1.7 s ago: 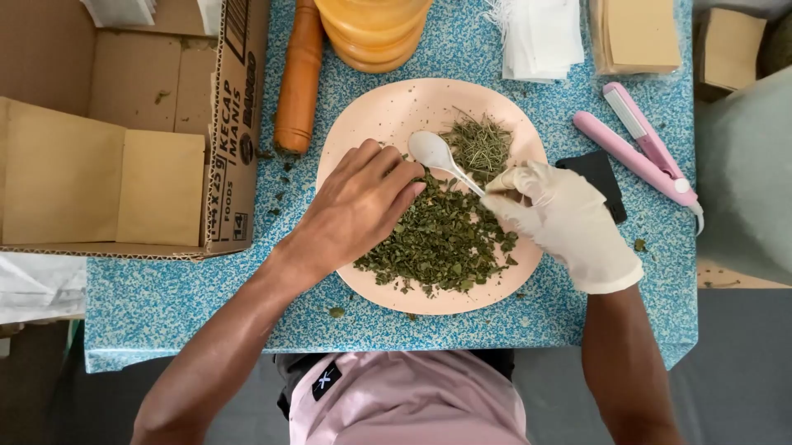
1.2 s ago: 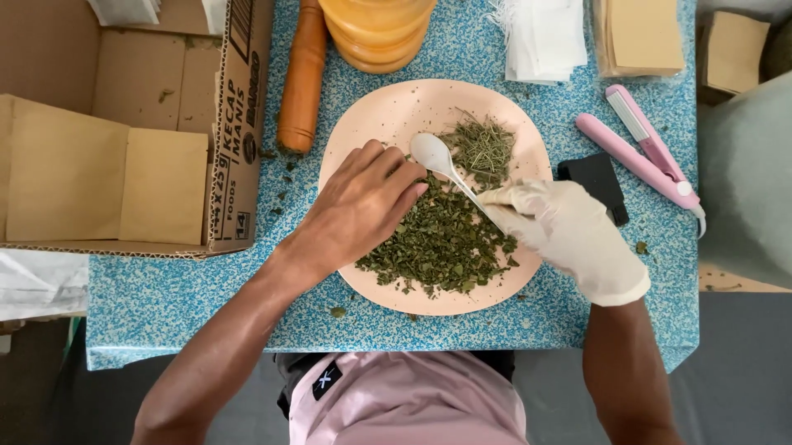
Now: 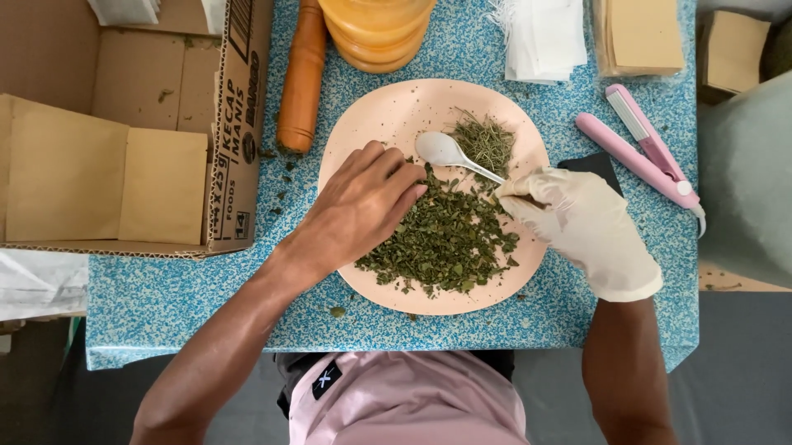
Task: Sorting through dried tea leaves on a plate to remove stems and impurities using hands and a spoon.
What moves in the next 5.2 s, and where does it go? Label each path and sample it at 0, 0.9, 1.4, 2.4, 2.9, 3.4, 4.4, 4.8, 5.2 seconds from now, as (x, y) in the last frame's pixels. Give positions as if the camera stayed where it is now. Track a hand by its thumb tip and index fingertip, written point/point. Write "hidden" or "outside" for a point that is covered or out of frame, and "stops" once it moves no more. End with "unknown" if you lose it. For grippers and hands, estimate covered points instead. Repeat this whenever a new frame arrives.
pile of dried green tea leaves: (434, 235) (434, 235) (435, 234) (433, 235) (422, 233) (410, 232) (408, 239) (417, 237) (420, 236)
left hand: (414, 191)/(425, 183) (410, 190)/(423, 186) (417, 197)/(430, 195) (427, 206)/(433, 204) (400, 186)/(409, 181) (381, 159)/(386, 155) (344, 155)/(379, 127) (376, 166)/(383, 164) (395, 221)/(395, 220)
right hand: (504, 204)/(504, 192) (495, 204)/(489, 198) (481, 217)/(485, 211) (471, 203)/(474, 198) (434, 236)/(439, 221) (403, 224)/(391, 185) (393, 221)/(387, 208) (440, 216)/(433, 203) (448, 234)/(441, 217)

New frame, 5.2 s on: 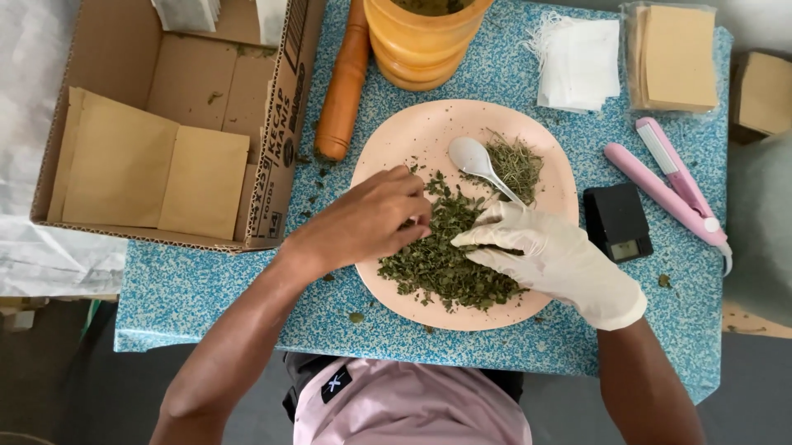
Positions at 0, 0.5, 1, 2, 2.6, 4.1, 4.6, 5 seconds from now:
left hand: (421, 234)/(420, 233) (426, 221)/(431, 218) (448, 224)/(452, 224) (448, 221)/(455, 217) (457, 209)/(472, 205) (444, 215)/(449, 213) (416, 209)/(476, 200) (421, 210)/(466, 206)
right hand: (471, 251)/(466, 234) (453, 266)/(445, 243) (464, 224)/(466, 216) (495, 197)/(496, 183) (478, 214)/(474, 215) (500, 211)/(488, 195) (503, 210)/(496, 185) (495, 208)/(498, 188)

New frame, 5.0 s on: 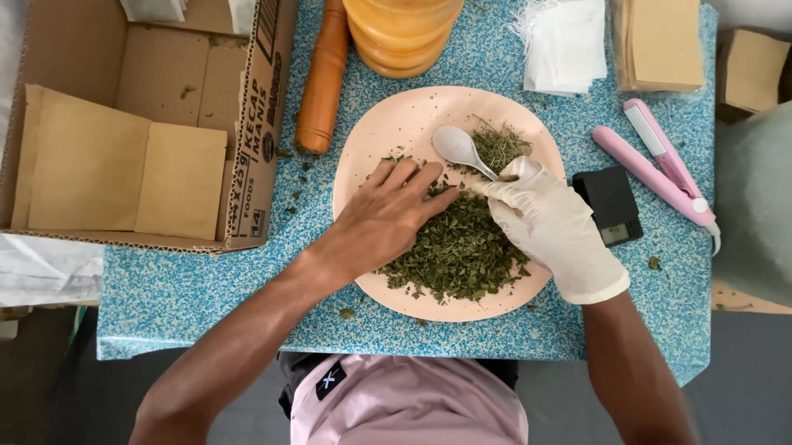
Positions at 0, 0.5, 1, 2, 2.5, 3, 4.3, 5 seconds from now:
pile of dried green tea leaves: (449, 244) (449, 243) (446, 244) (440, 244) (443, 244) (433, 245) (438, 245) (430, 246)
left hand: (409, 201)/(455, 195) (408, 199)/(462, 197) (403, 195)/(441, 195) (422, 183)/(440, 178) (416, 208)/(426, 206) (410, 184)/(420, 183) (434, 224)/(435, 219) (424, 217)/(432, 213)
right hand: (484, 196)/(486, 175) (481, 192)/(486, 177) (482, 192)/(485, 177) (468, 202)/(451, 187) (484, 205)/(484, 191) (451, 252)/(444, 247) (461, 260)/(470, 244) (441, 234)/(444, 222)

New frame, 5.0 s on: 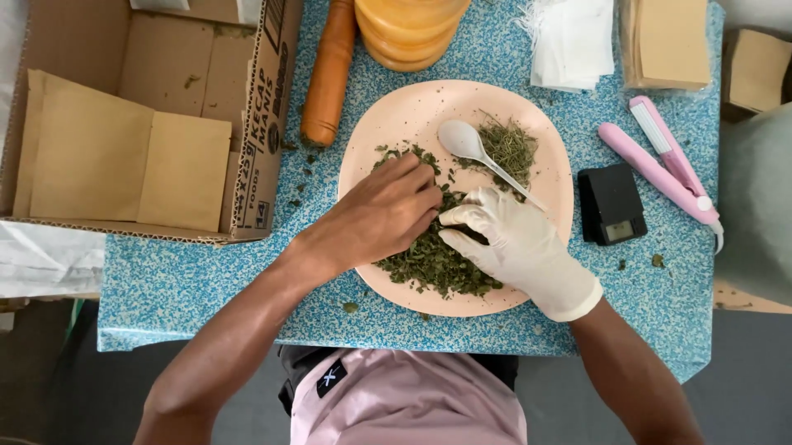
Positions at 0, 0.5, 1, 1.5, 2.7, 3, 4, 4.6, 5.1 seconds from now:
pile of dried green tea leaves: (436, 241) (437, 240) (441, 238) (444, 235) (443, 238) (443, 241) (446, 237) (457, 239) (453, 237)
left hand: (430, 212)/(438, 208) (427, 204)/(443, 201) (437, 217)/(445, 220) (448, 211)/(457, 212) (437, 186)/(429, 188) (425, 176)/(422, 180) (453, 199)/(453, 196) (451, 234)/(462, 229) (421, 215)/(438, 219)
right hand: (446, 229)/(450, 217) (453, 228)/(459, 217) (461, 230)/(463, 220) (458, 216)/(467, 207) (464, 232)/(462, 210) (468, 219)/(456, 202) (487, 217)/(485, 213) (501, 230)/(493, 221) (492, 215)/(477, 204)

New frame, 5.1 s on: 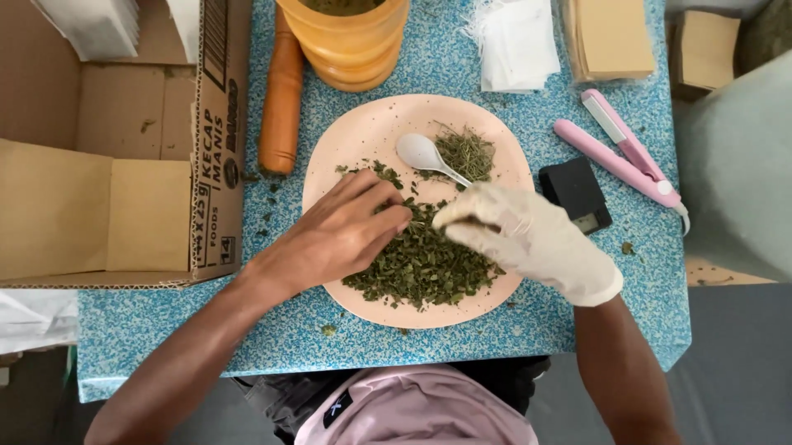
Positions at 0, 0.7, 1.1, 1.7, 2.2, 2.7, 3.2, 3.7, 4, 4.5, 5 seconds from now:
left hand: (387, 232)/(403, 234) (400, 227)/(408, 226) (390, 211)/(386, 210) (367, 182)/(379, 176) (372, 189)/(382, 186) (374, 209)/(385, 213) (399, 214)/(403, 216) (385, 191)/(391, 188) (383, 186)/(390, 181) (380, 181)/(387, 181) (375, 178)/(379, 178)
right hand: (451, 227)/(437, 217) (423, 227)/(425, 219) (481, 162)/(497, 153) (457, 192)/(451, 189) (438, 194)/(441, 190) (435, 201)/(430, 187) (414, 211)/(415, 202) (473, 167)/(473, 165) (480, 155)/(483, 150) (430, 188)/(436, 183) (482, 150)/(481, 142)

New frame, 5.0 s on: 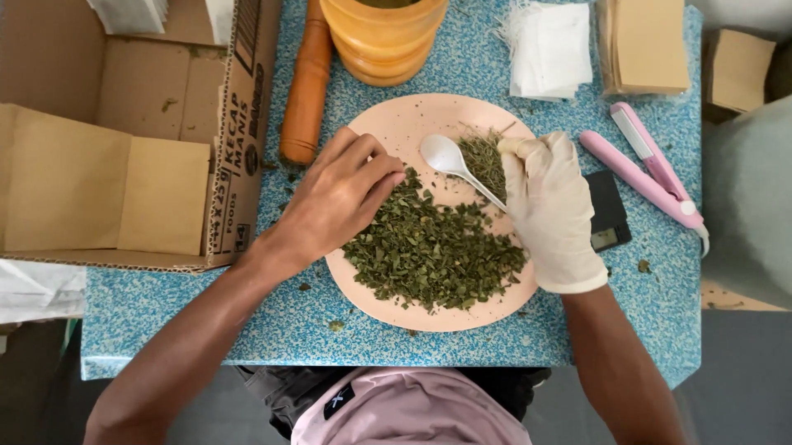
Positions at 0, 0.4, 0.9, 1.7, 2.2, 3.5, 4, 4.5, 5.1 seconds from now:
left hand: (397, 176)/(401, 177) (397, 193)/(406, 188) (397, 204)/(404, 205) (401, 218)/(398, 220) (406, 233)/(418, 228) (399, 231)/(423, 237) (407, 235)/(419, 242) (401, 231)/(419, 232) (407, 233)/(420, 235)
right hand: (506, 156)/(505, 148) (469, 196)/(468, 188) (443, 239)/(450, 232) (443, 228)/(454, 222) (426, 234)/(428, 222) (436, 242)/(456, 238) (442, 239)/(458, 239) (444, 247)/(460, 246) (435, 237)/(436, 226)

